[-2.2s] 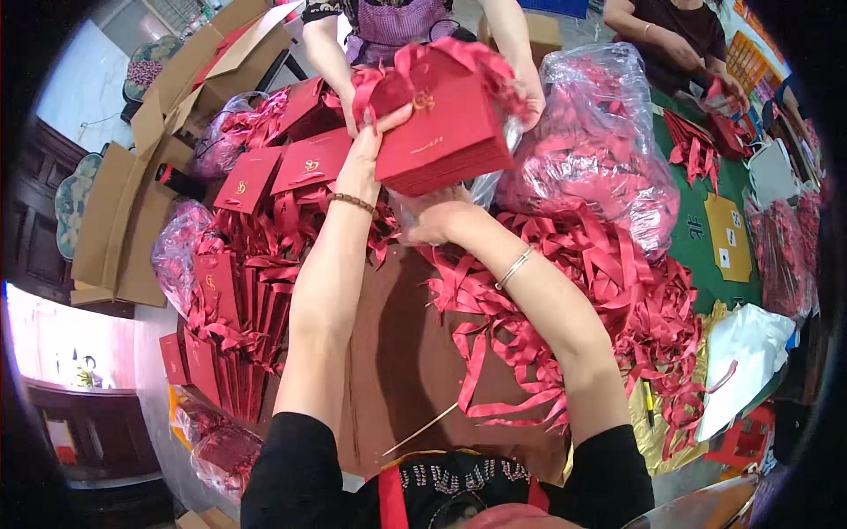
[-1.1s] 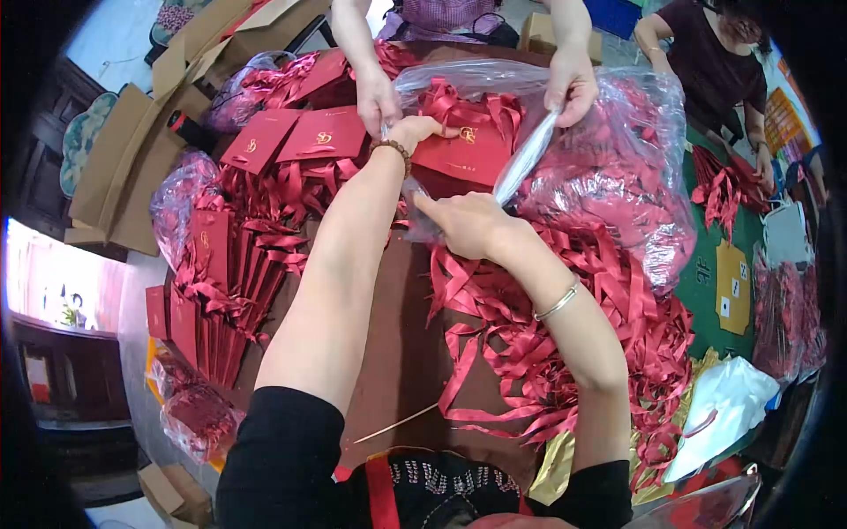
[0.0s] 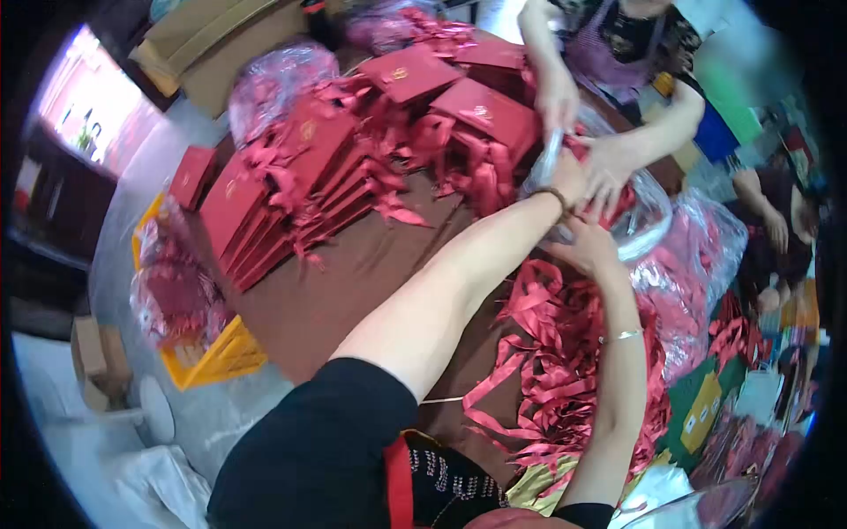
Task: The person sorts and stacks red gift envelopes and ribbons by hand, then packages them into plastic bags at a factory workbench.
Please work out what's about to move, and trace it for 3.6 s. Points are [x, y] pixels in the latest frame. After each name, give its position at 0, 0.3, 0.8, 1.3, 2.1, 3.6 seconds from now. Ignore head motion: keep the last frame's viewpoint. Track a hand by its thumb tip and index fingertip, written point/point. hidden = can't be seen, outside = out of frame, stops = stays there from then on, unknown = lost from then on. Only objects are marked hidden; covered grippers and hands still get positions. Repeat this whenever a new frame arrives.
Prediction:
clear plastic bag: [611, 198] [594, 192] [580, 189] stops
stack of red gift bags with ribbon handles: [251, 218] [251, 218] [240, 217] [229, 253] [223, 104] [346, 180]
left hand: [593, 169]/[571, 155] [507, 238]/[526, 226] [222, 204]/[220, 195] [217, 257]/[220, 230] [207, 105]/[224, 86] [317, 176]/[313, 137]
right hand: [550, 247]/[563, 218] [550, 250]/[560, 216] [307, 299]/[313, 275] [238, 261]/[245, 258] [229, 110]/[263, 78] [341, 190]/[346, 181]

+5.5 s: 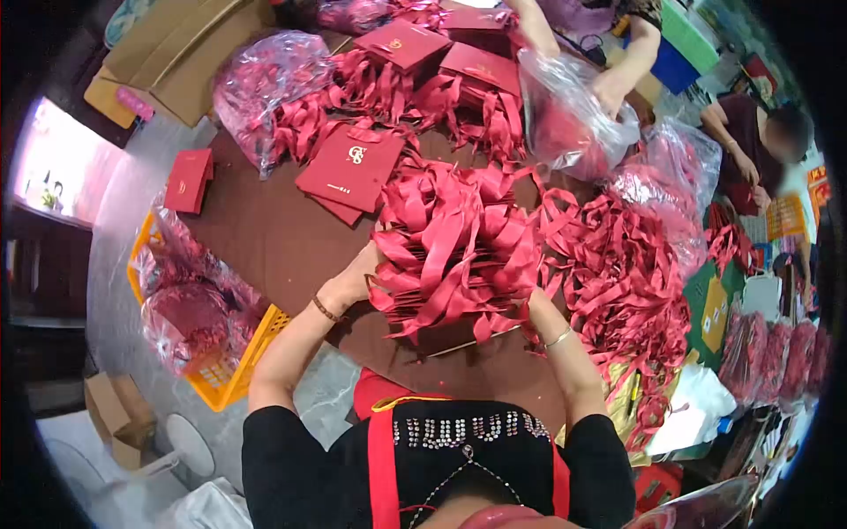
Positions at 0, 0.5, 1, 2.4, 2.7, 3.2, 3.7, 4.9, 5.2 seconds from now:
stack of red gift bags with ribbon handles: [453, 251] [457, 253] [447, 245] [438, 202] [445, 236] [430, 253] [415, 261] [404, 253] [399, 257]
left hand: [414, 273]/[431, 237] [415, 303]/[416, 236] [403, 271]/[402, 215] [442, 193]/[445, 136] [445, 245]/[457, 165] [447, 269]/[471, 182] [459, 242]/[476, 193] [432, 297]/[340, 250] [419, 302]/[379, 286]
right hand: [470, 272]/[463, 238] [478, 257]/[469, 236] [485, 289]/[484, 235] [445, 247]/[440, 224] [545, 243]/[539, 238] [530, 203]/[505, 177] [411, 305]/[381, 264] [441, 286]/[402, 206] [420, 278]/[408, 207]

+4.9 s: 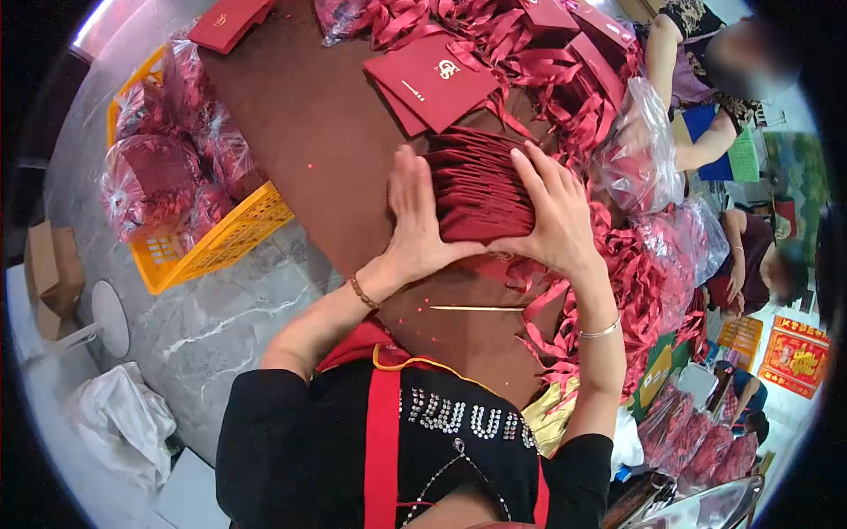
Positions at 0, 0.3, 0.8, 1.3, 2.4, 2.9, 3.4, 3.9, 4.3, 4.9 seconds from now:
stack of red gift bags with ribbon handles: [483, 196] [481, 198] [484, 208] [486, 210] [480, 210] [483, 207] [481, 206] [485, 202] [493, 196] [498, 182]
left hand: [475, 251]/[415, 158] [469, 253]/[447, 219] [479, 265]/[460, 241] [454, 263]/[450, 241] [438, 247]/[433, 223] [443, 236]/[447, 205] [453, 223]/[437, 185] [463, 229]/[449, 181] [473, 222]/[464, 179] [465, 205]/[463, 159]

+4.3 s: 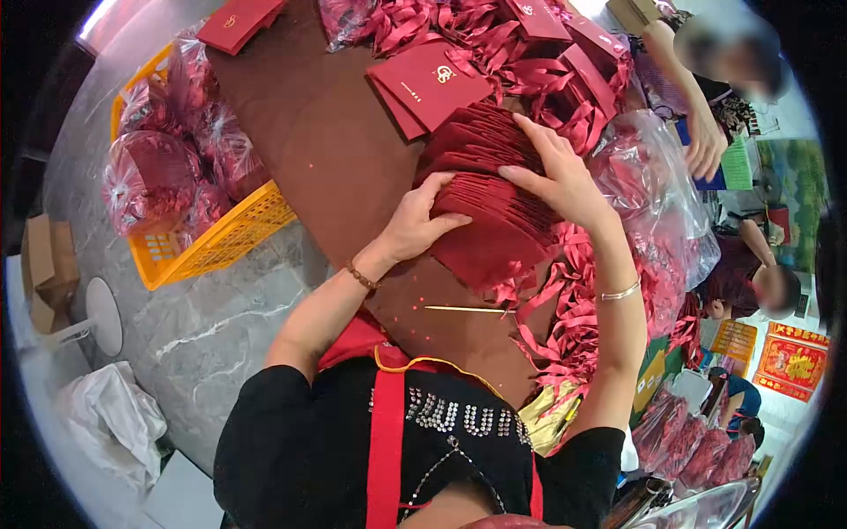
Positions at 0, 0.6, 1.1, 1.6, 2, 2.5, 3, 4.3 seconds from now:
stack of red gift bags with ribbon handles: [487, 196] [492, 182] [502, 184] [504, 185] [497, 181] [495, 178] [503, 180] [502, 179]
left hand: [467, 220]/[460, 180] [460, 204]/[459, 160] [471, 210]/[458, 151] [481, 209]/[486, 168] [463, 208]/[460, 147] [462, 196]/[460, 144] [475, 189]/[478, 124] [467, 189]/[472, 131]
right hand: [511, 169]/[521, 117] [516, 162]/[520, 114] [523, 147]/[523, 110] [522, 147]/[524, 108] [527, 144]/[525, 104] [530, 146]/[528, 110] [539, 132]/[533, 111] [530, 122]/[521, 115]

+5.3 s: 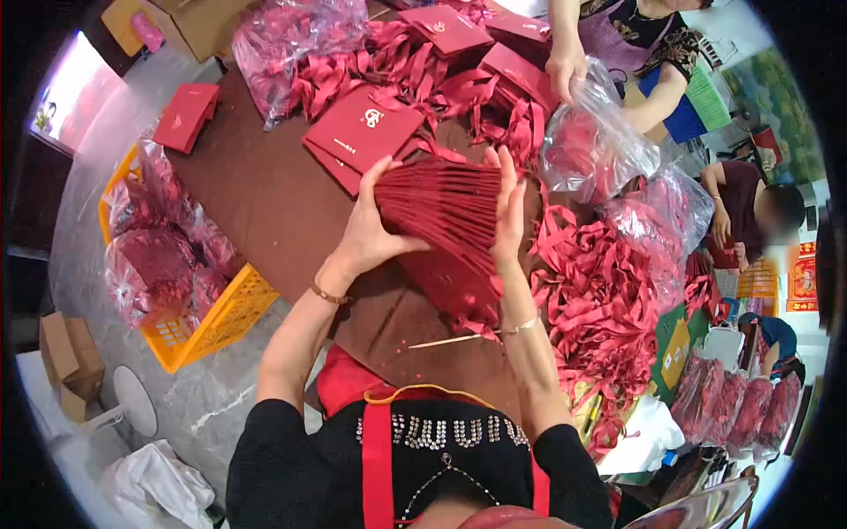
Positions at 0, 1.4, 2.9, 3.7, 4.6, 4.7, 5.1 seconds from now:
stack of red gift bags with ribbon handles: [443, 227] [479, 215] [471, 222] [469, 207] [470, 184] [474, 184] [465, 223]
left hand: [430, 245]/[390, 158] [449, 245]/[437, 183] [455, 228]/[418, 160] [452, 226]/[429, 162] [447, 203]/[440, 160] [450, 203]/[443, 158] [452, 229]/[443, 179]
right hand: [520, 181]/[501, 149] [509, 182]/[523, 131] [489, 282]/[531, 187] [481, 233]/[518, 167] [483, 206]/[501, 170] [483, 216]/[509, 168] [496, 249]/[509, 186]

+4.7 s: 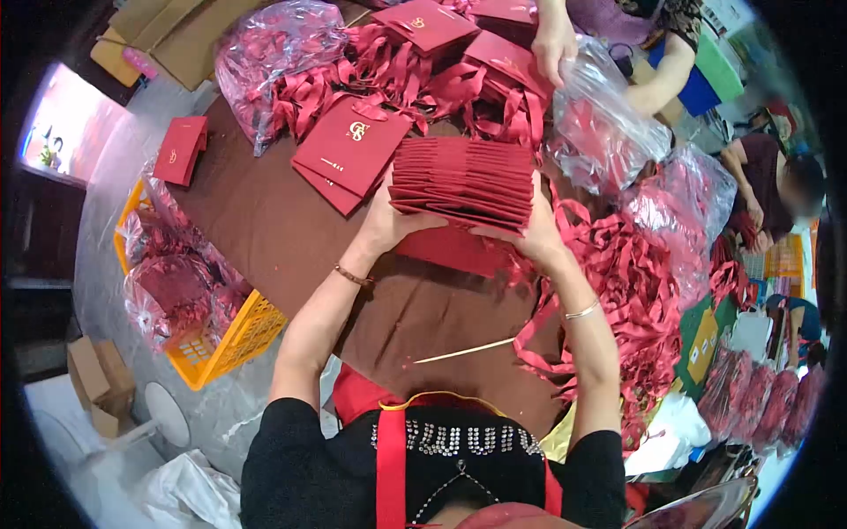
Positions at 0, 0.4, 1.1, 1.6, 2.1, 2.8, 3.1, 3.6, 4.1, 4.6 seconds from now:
stack of red gift bags with ribbon handles: [463, 193] [453, 240] [458, 238] [467, 275] [479, 253] [476, 232] [475, 231] [458, 223] [471, 273] [515, 244]
left hand: [438, 217]/[428, 168] [437, 249]/[425, 193] [443, 247]/[403, 194] [413, 312]/[405, 241] [441, 280]/[415, 185] [446, 256]/[422, 191] [445, 257]/[424, 188] [420, 247]/[400, 186] [466, 270]/[451, 230] [494, 277]/[496, 206]
right hand: [475, 227]/[501, 171] [487, 266]/[501, 193] [452, 315]/[446, 290] [487, 310]/[487, 280] [529, 267]/[507, 235] [511, 239]/[480, 229] [491, 231]/[478, 216] [502, 221]/[479, 212] [497, 259]/[495, 238] [520, 247]/[510, 238]

